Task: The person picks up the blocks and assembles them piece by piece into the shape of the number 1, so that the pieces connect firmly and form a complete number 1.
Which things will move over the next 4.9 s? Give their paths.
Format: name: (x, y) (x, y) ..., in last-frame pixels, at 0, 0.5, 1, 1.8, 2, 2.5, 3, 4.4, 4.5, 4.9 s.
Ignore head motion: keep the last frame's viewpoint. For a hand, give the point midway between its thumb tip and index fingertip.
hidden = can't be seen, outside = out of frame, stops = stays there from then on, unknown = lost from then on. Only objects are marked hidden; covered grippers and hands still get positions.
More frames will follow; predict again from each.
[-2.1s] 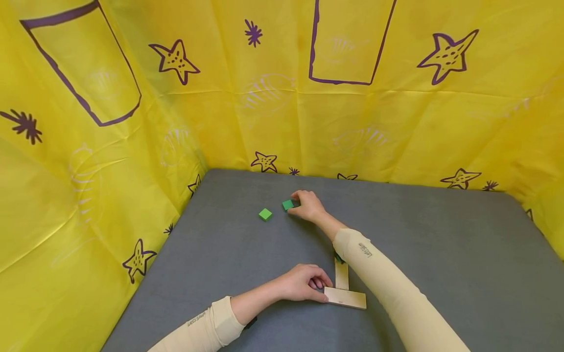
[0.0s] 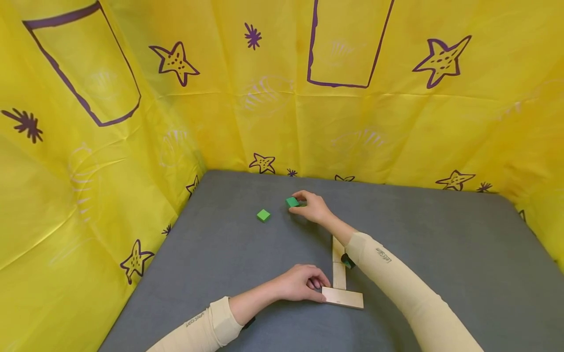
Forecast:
dark green square block: (293, 202) (304, 201) (315, 204) (334, 210) (335, 213) (337, 218) (337, 221) stops
right hand: (288, 203) (300, 202) (312, 205) (331, 213) (333, 214) (335, 219) (334, 222) stops

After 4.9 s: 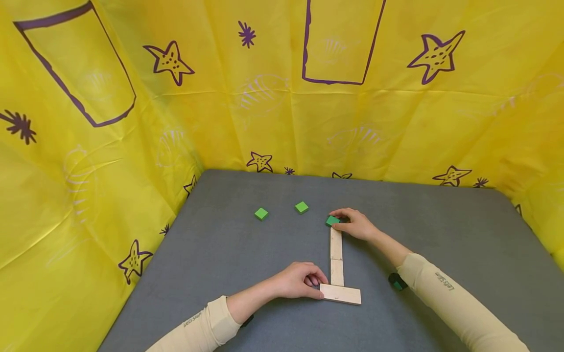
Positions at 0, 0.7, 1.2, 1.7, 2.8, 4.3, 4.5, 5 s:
left hand: (322, 295) (322, 295) (323, 290) (325, 276) (296, 224) (262, 202) (260, 204) (258, 209)

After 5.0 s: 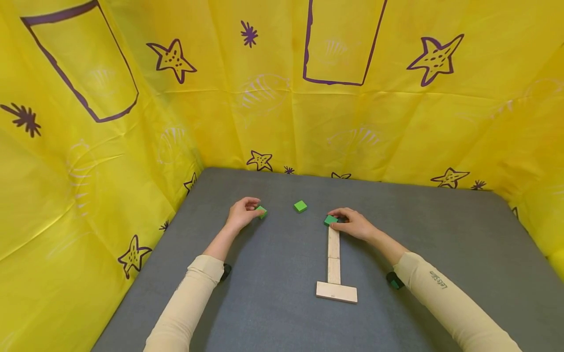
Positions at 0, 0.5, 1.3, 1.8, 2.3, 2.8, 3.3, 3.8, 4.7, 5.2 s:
light green square block: (261, 211) (261, 211) (261, 211) (261, 211) (264, 210) (269, 208) (277, 210) (285, 213) (305, 219) (312, 222)
left hand: (258, 207) (258, 210) (257, 213) (258, 213) (261, 210) (266, 210) (274, 212) (284, 215) (304, 220) (311, 224)

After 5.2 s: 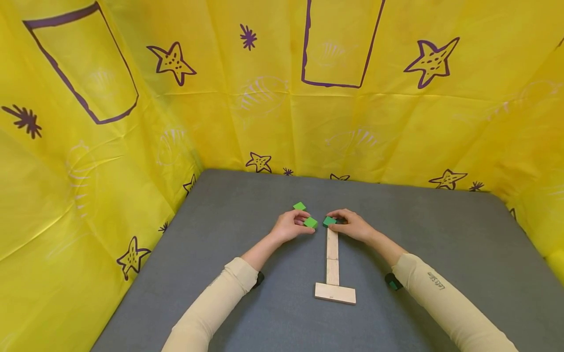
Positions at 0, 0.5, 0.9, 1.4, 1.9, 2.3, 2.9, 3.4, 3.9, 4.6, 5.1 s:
left hand: (310, 225) (315, 227) (316, 229) (317, 229) (317, 229) (318, 229) (318, 229) (318, 228) (318, 227) (315, 219) (312, 213)

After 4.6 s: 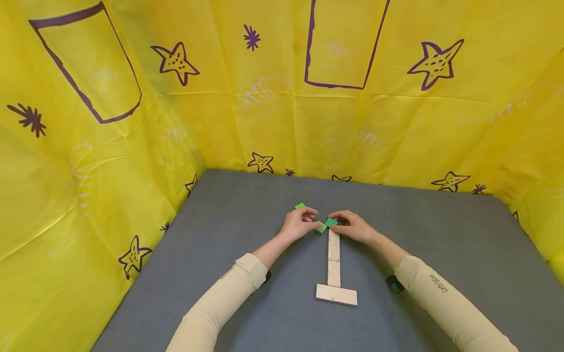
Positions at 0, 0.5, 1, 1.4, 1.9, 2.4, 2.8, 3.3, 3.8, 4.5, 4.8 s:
left hand: (317, 220) (314, 214) (311, 209) (303, 204) (298, 202) (296, 202) (297, 205) (298, 207) stops

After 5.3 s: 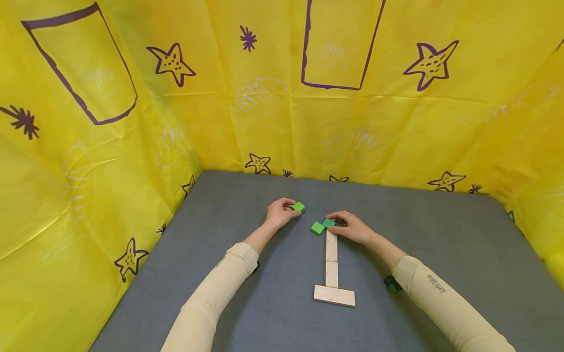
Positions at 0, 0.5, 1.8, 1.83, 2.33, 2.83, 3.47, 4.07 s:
light green square block: (299, 206) (299, 205) (303, 218) (303, 219) (305, 224) (305, 229) stops
left hand: (295, 209) (296, 208) (300, 221) (300, 221) (302, 227) (302, 232) stops

